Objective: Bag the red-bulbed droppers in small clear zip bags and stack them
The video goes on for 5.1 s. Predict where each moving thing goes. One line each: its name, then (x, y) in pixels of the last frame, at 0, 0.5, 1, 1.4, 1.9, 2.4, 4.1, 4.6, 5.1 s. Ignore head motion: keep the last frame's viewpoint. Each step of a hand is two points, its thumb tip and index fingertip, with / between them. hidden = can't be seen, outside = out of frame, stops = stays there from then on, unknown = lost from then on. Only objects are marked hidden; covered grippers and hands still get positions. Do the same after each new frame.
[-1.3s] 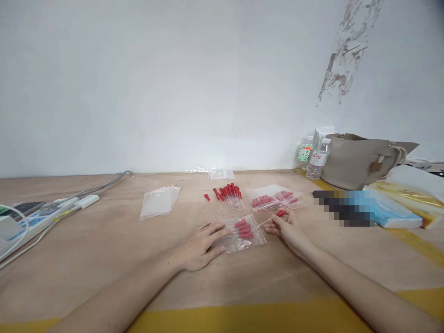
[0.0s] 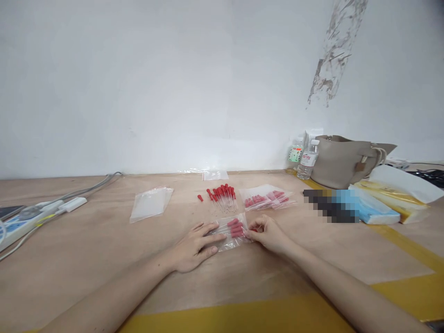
clear zip bag: (229, 232) (229, 233) (231, 232) (233, 232) (234, 235) (232, 236) (255, 201) stops
clear zip bag: hidden hidden hidden hidden hidden hidden (154, 199) (153, 201) (170, 199)
red-bulbed dropper: (239, 233) (239, 235) (238, 236) (238, 237) (240, 242) hidden hidden hidden hidden
left hand: (216, 249)/(226, 237) (218, 251)/(225, 234) (217, 249)/(226, 232) (216, 249)/(226, 233) (218, 251)/(226, 235) (219, 253)/(226, 235) (159, 209)/(154, 211) (156, 211)/(158, 213) (176, 204)/(180, 205)
right hand: (245, 232)/(249, 234) (247, 233)/(252, 235) (247, 231)/(251, 236) (249, 230)/(253, 234) (252, 231)/(254, 226) (250, 242)/(250, 224) (241, 197)/(240, 198) unknown

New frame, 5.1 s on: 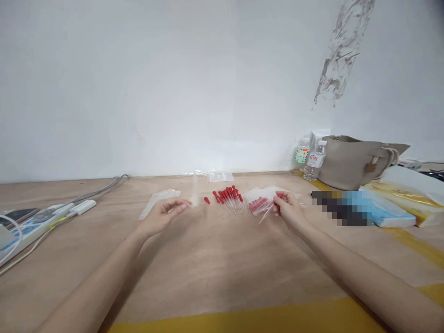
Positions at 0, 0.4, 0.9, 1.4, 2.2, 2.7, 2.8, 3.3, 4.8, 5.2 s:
clear zip bag: (179, 202) (234, 236) (239, 239) (241, 242) (245, 241) stops
red-bulbed dropper: (271, 208) (274, 218) (256, 224) (250, 235) (249, 240) (247, 241) (248, 241) (246, 247) stops
red-bulbed dropper: hidden hidden hidden hidden hidden hidden hidden hidden (262, 204) (269, 223)
left hand: (185, 206)/(188, 208) (222, 260)/(233, 241) (224, 257)/(235, 233) (225, 256)/(238, 241) (224, 254)/(235, 240) (228, 260)/(235, 242) (228, 260)/(235, 242) (227, 257)/(234, 240) (221, 252)/(233, 244) (225, 253)/(235, 244)
right hand: (272, 196)/(275, 193) (278, 206)/(282, 206) (268, 214)/(270, 212) (262, 230)/(264, 226) (262, 227)/(260, 230) (260, 235)/(261, 232) (258, 233)/(261, 232) (260, 234)/(264, 228) (264, 205)/(265, 189) (270, 217)/(278, 211)

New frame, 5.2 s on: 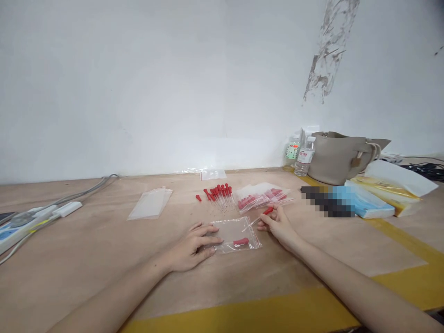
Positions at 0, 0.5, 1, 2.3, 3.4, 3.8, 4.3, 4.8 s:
red-bulbed dropper: (259, 219) (246, 232) (233, 240) (233, 241) (233, 242) (234, 242) hidden hidden
red-bulbed dropper: hidden hidden hidden (262, 194) (233, 238) (233, 237) hidden hidden
left hand: (215, 250)/(225, 241) (216, 252)/(224, 232) (215, 253)/(224, 232) (215, 254)/(225, 242) (216, 253)/(225, 234) (215, 252)/(225, 237) (215, 254)/(229, 243) (215, 253)/(229, 243)
right hand: (260, 214)/(268, 207) (256, 236)/(255, 231) (248, 237)/(240, 240) (261, 184)/(264, 181) (247, 233)/(243, 235) (250, 203)/(249, 204) unknown

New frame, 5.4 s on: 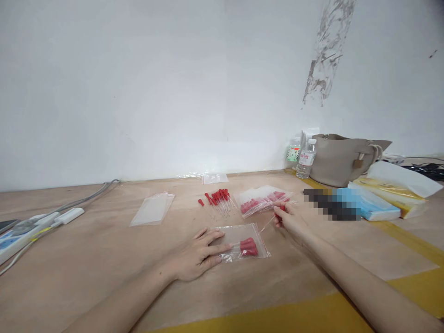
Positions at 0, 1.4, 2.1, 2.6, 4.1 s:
red-bulbed dropper: (273, 217) (238, 239) (236, 236) (234, 235) hidden
red-bulbed dropper: hidden hidden hidden (230, 198) (232, 234)
left hand: (219, 258)/(233, 245) (220, 258)/(226, 230) (219, 256)/(229, 241) (219, 258)/(229, 242) (220, 258)/(230, 236)
right hand: (272, 207)/(274, 206) (252, 233)/(253, 229) (260, 225)/(257, 227) (228, 200)/(230, 194) (253, 232)/(252, 229)

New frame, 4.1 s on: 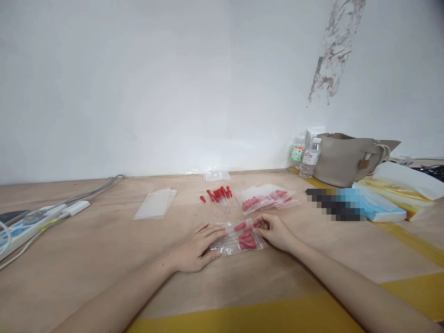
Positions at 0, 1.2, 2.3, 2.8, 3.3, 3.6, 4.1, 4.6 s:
clear zip bag: (237, 238) (251, 197) (243, 202) stops
clear zip bag: hidden (151, 206) (156, 203) (209, 219) (223, 238) (226, 240) (229, 239) (232, 238)
red-bulbed dropper: (233, 230) (253, 189) hidden hidden hidden hidden hidden hidden
red-bulbed dropper: hidden hidden hidden (229, 196) (247, 205) (261, 212) (243, 229) (236, 239)
left hand: (221, 253)/(230, 232) (214, 236)/(215, 221) (155, 207)/(157, 209) (193, 228)/(201, 221) (206, 252)/(219, 240) (216, 259)/(225, 237) (218, 258)/(227, 230) (219, 258)/(229, 230)
right hand: (254, 229)/(253, 226) (261, 186)/(261, 190) (229, 197)/(231, 193) (229, 195)/(231, 193) unknown

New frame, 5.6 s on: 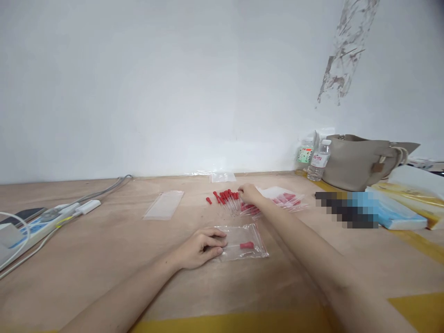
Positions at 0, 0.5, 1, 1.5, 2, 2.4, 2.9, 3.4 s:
red-bulbed dropper: hidden (239, 197) (276, 210) (254, 235) (238, 243) stops
red-bulbed dropper: hidden hidden hidden hidden hidden hidden (236, 198) (280, 215)
left hand: (224, 251)/(232, 247) (222, 252)/(231, 246) (223, 254)/(232, 244) (224, 254)/(231, 232) (224, 253)/(231, 237) (224, 253)/(225, 242) (224, 253)/(228, 242) (223, 253)/(230, 237)
right hand: (241, 194)/(239, 196) (236, 193)/(237, 192) (275, 199)/(282, 196) (264, 238)/(266, 234) (264, 236)/(258, 232) (238, 195)/(236, 198) (232, 190)/(233, 192) (280, 201)/(285, 200)

